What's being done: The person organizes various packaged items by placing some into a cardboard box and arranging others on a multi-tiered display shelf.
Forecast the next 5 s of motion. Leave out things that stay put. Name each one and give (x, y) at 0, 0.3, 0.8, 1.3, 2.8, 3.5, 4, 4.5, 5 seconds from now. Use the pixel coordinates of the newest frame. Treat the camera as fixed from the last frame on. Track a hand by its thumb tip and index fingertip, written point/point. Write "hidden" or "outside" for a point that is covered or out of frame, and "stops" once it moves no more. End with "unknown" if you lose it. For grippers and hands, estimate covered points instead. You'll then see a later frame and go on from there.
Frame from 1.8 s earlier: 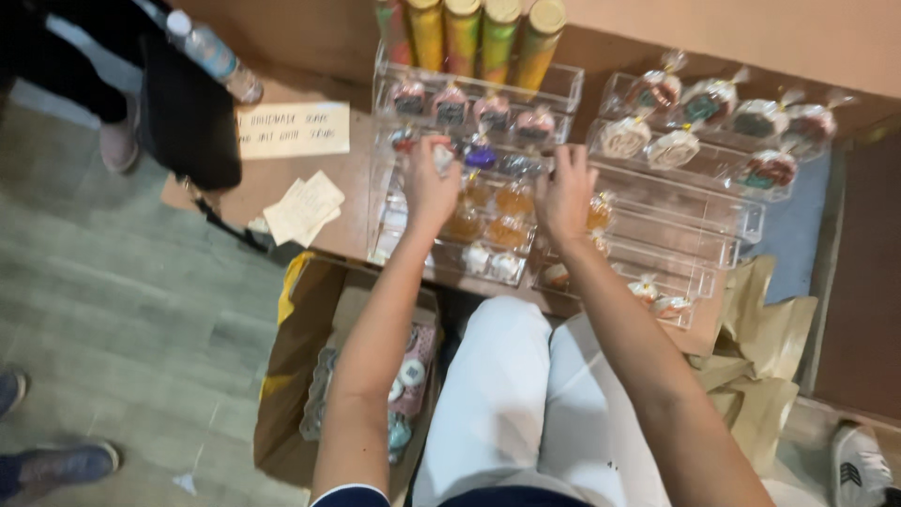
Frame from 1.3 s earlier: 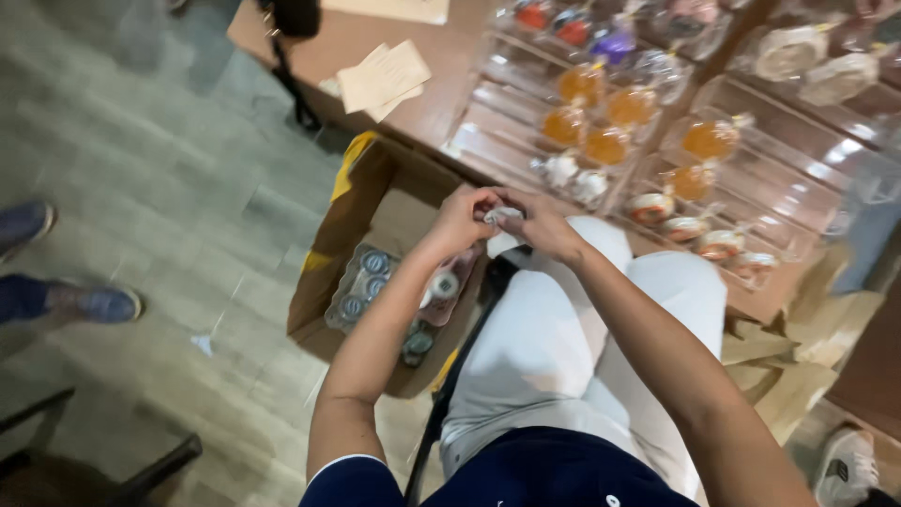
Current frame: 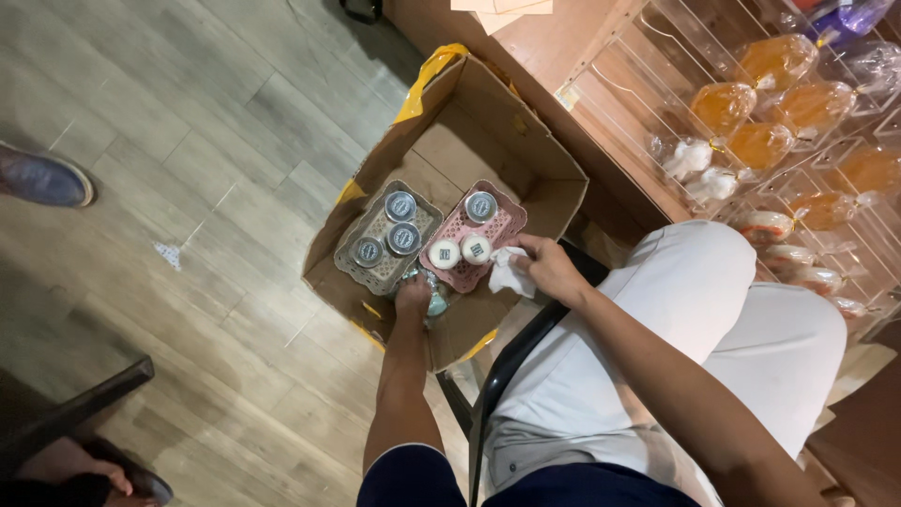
white tissue: (510, 272) (510, 275) (518, 280) (551, 244) (831, 389) (822, 371) (859, 392) (875, 404) (839, 401)
wrapped mint-green soap: (420, 279) (422, 281) (429, 294) (524, 247) (819, 370) (765, 362) (783, 371) (806, 376) (799, 366)
left hand: (427, 286)/(424, 286) (431, 288)/(425, 293) (436, 312)/(440, 304) (510, 274)/(513, 249) (791, 303)/(810, 363) (782, 303)/(802, 355) (792, 302)/(814, 359) (795, 303)/(829, 361) (791, 301)/(821, 355)
right hand: (507, 265)/(497, 255) (508, 269)/(498, 260) (515, 273)/(505, 270) (558, 250)/(546, 231) (772, 414)/(783, 399) (782, 391)/(789, 369) (804, 424)/(820, 405) (868, 427)/(884, 415) (792, 420)/(799, 418)

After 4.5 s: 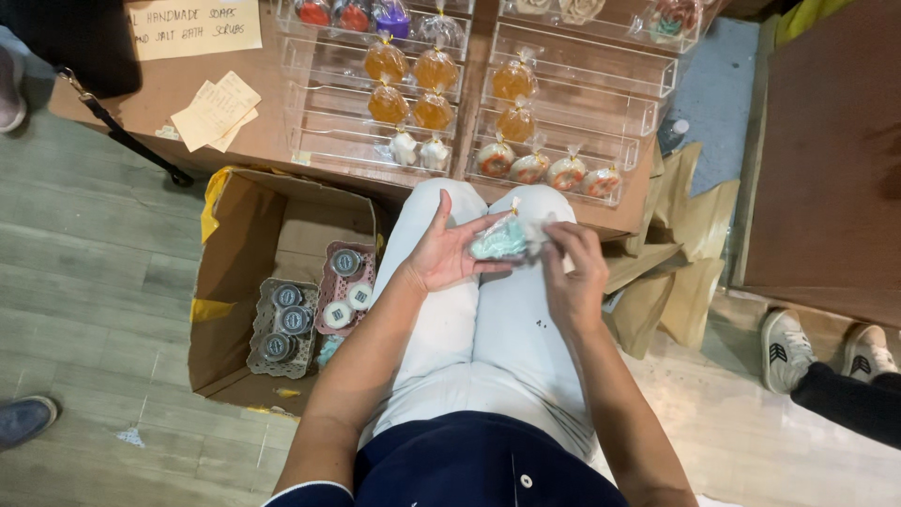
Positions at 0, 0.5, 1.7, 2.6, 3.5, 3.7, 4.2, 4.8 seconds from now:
white tissue: (539, 231) (519, 244) (520, 254) (530, 249) (483, 224) (490, 240) (512, 241) (499, 241)
wrapped mint-green soap: (500, 241) (493, 237) (512, 225) (492, 219) (472, 237) (471, 228) (481, 234) (478, 222)
left hand: (439, 197)/(515, 221) (438, 197)/(511, 220) (510, 234)/(517, 200) (478, 192)/(509, 212) (476, 199)/(527, 194) (459, 194)/(519, 179) (462, 195)/(521, 186) (457, 198)/(490, 220)
right hand: (551, 250)/(546, 235) (505, 278)/(498, 273) (530, 245)/(536, 222) (537, 244)/(549, 227) (490, 245)/(478, 221) (509, 258)/(497, 235) (518, 248)/(508, 234) (501, 266)/(489, 262)

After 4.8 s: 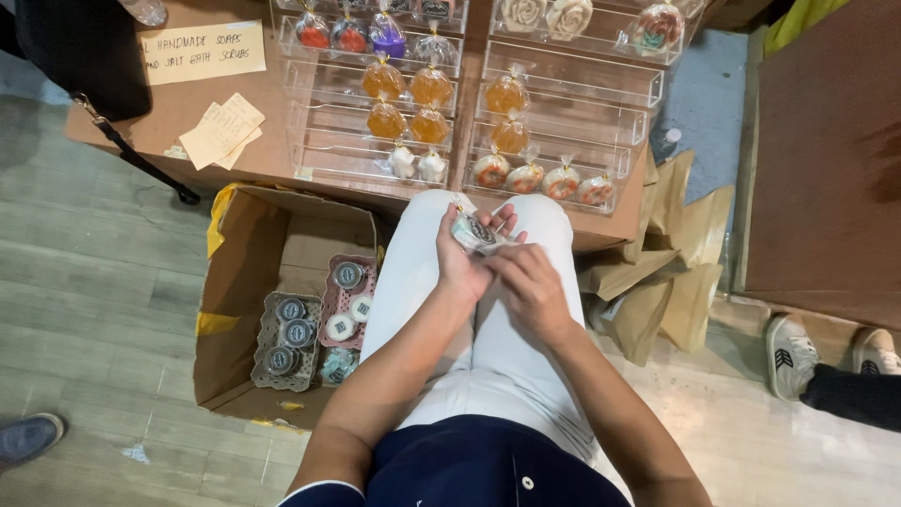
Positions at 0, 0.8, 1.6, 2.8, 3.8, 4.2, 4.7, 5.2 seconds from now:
white tissue: (494, 249) (497, 229) (522, 257) (497, 249) (479, 234) (471, 233) (495, 177) (506, 20)
wrapped mint-green soap: (474, 232) (474, 250) (513, 220) (501, 214) (499, 204) (494, 205) (522, 174) (539, 15)
left hand: (453, 210)/(486, 230) (470, 197)/(539, 198) (518, 222)/(510, 197) (485, 214)/(488, 190) (481, 226)/(477, 199) (472, 211)/(478, 195) (512, 173)/(510, 161) (540, 5)/(529, 8)
right hand: (496, 274)/(485, 270) (476, 262)/(462, 253) (535, 227)/(530, 211) (509, 222)/(524, 199) (509, 206)/(517, 190) (504, 204)/(514, 189) (525, 181)/(545, 159) (532, 19)/outside

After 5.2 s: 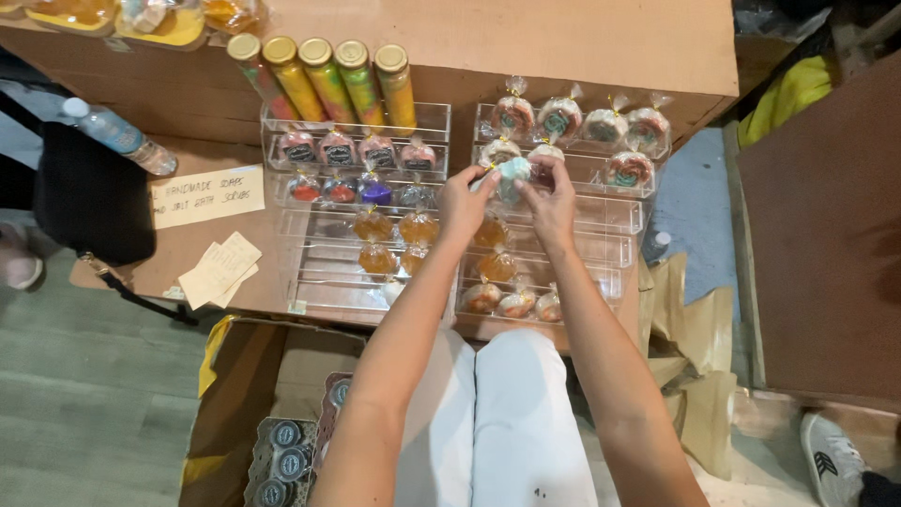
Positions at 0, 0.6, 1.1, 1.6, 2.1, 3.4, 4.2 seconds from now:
white tissue: (481, 183) (466, 191) (454, 198) (396, 292) (322, 388) (303, 470) (303, 434)
left hand: (512, 171)/(502, 171) (500, 176)/(488, 182) (480, 181)/(453, 183) (394, 294)/(386, 274) (304, 406)/(296, 395) outside (332, 453)/(336, 427)
right hand: (506, 180)/(527, 151) (505, 182)/(530, 160) (504, 187)/(533, 157) (414, 270)/(408, 246) (320, 389)/(327, 382) (309, 466)/(301, 467) (324, 450)/(300, 441)

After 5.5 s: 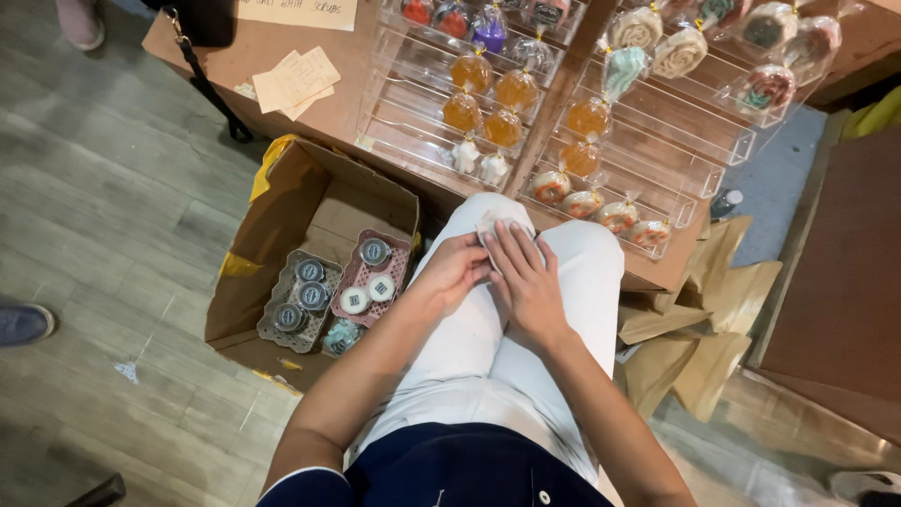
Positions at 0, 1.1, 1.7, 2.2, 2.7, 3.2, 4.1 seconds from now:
white tissue: (498, 225) (558, 259) (554, 269) (542, 274) (552, 281) (529, 283) (494, 222)
small wrapped dark gray soap: hidden (532, 241) (540, 250) (525, 250) (546, 261) (541, 250) (517, 213)
left hand: (497, 258)/(504, 240) (531, 265)/(522, 221) (533, 269)/(513, 220) (526, 261)/(520, 232) (549, 277)/(552, 241) (550, 264)/(543, 236) (502, 211)/(500, 202)
right hand: (492, 281)/(487, 244) (553, 265)/(561, 264) (553, 263)/(555, 251) (547, 264)/(546, 249) (568, 261)/(554, 244) (547, 269)/(557, 242) (507, 226)/(525, 200)

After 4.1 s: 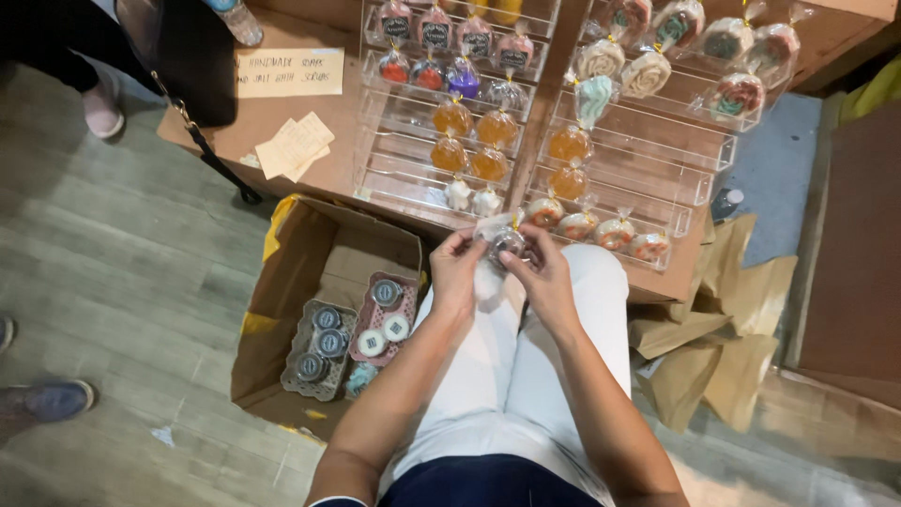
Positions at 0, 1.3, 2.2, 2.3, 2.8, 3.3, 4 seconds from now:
white tissue: (490, 258) (392, 127) hidden hidden hidden hidden hidden
small wrapped dark gray soap: (511, 246) (478, 182) (410, 92) (405, 92) (395, 107) (390, 111) (397, 107)
left hand: (496, 247)/(493, 238) (416, 115)/(411, 118) (412, 98)/(404, 58) (408, 93)/(401, 60) (404, 101)/(394, 80) (399, 111)/(383, 91) (463, 160)/(435, 138)
right hand: (502, 261)/(517, 234) (463, 183)/(483, 166) (401, 100)/(408, 71) (392, 99)/(400, 66) (402, 102)/(398, 79) (484, 123)/(479, 93) (481, 177)/(493, 145)

